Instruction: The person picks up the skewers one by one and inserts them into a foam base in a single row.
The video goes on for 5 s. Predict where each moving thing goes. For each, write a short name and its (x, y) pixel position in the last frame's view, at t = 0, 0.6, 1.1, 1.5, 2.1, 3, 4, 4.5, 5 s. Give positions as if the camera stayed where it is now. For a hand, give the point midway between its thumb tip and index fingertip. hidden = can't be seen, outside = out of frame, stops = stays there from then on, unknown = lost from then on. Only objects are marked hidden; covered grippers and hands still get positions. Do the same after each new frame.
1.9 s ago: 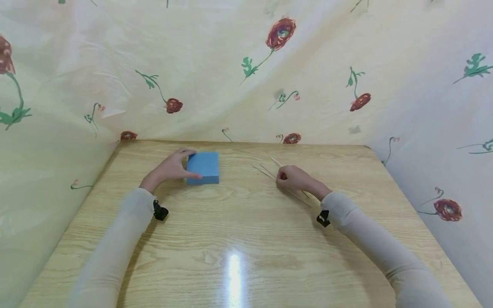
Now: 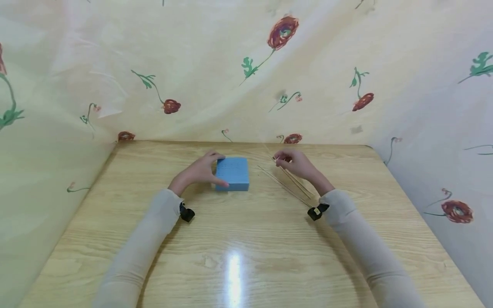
wooden skewer: (278, 163) (274, 144) (272, 138) (260, 127) (241, 118) (227, 134) (225, 137) stops
right hand: (284, 160) (283, 153) (278, 146) (265, 137) (244, 132) (232, 141) stops

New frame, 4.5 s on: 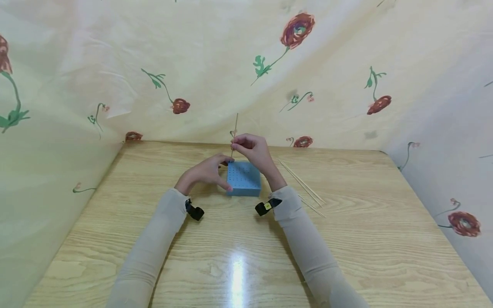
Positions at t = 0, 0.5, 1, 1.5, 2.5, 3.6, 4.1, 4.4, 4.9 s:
right hand: (240, 144) (240, 145) (240, 145) (238, 144) (237, 145) (239, 144) (239, 144) (243, 141) (267, 142)

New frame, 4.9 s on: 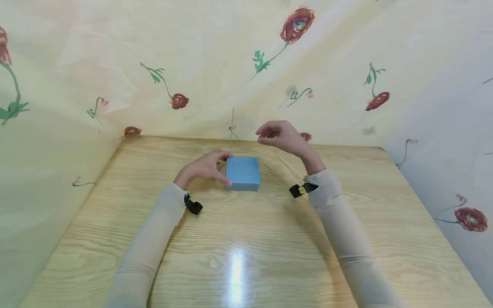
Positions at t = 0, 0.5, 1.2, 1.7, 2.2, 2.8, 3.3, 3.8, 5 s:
right hand: (266, 138) (288, 156) (291, 176) (290, 177) (294, 180) (297, 181) (297, 182) (297, 182) (297, 177)

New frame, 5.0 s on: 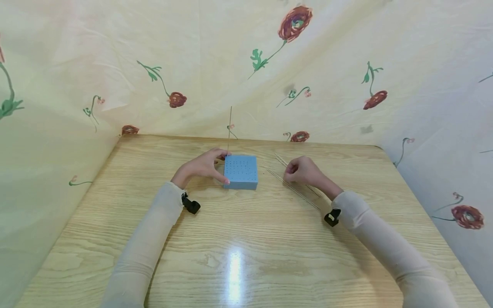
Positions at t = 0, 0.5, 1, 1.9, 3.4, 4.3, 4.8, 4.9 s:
wooden skewer: (294, 177) (294, 174) (288, 163) (276, 132) (239, 129) (236, 131) stops
right hand: (295, 176) (294, 171) (292, 158) (281, 138) (245, 131) (243, 133) stops

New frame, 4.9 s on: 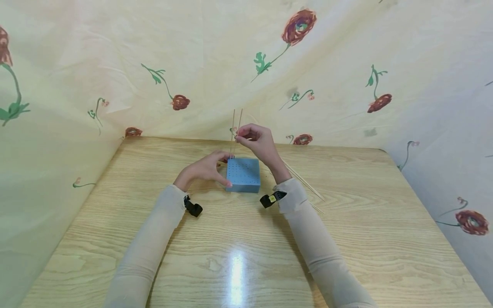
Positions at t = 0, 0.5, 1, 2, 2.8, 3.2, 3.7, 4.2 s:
right hand: (244, 136) (243, 137) (243, 138) (243, 138) (242, 138) (244, 139) (267, 146) (297, 163)

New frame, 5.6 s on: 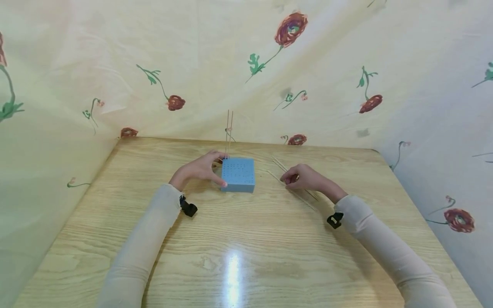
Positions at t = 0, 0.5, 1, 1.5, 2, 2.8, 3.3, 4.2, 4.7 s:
right hand: (292, 183) (292, 183) (292, 184) (293, 183) (296, 186) (298, 188) (301, 189) (300, 183) (297, 171)

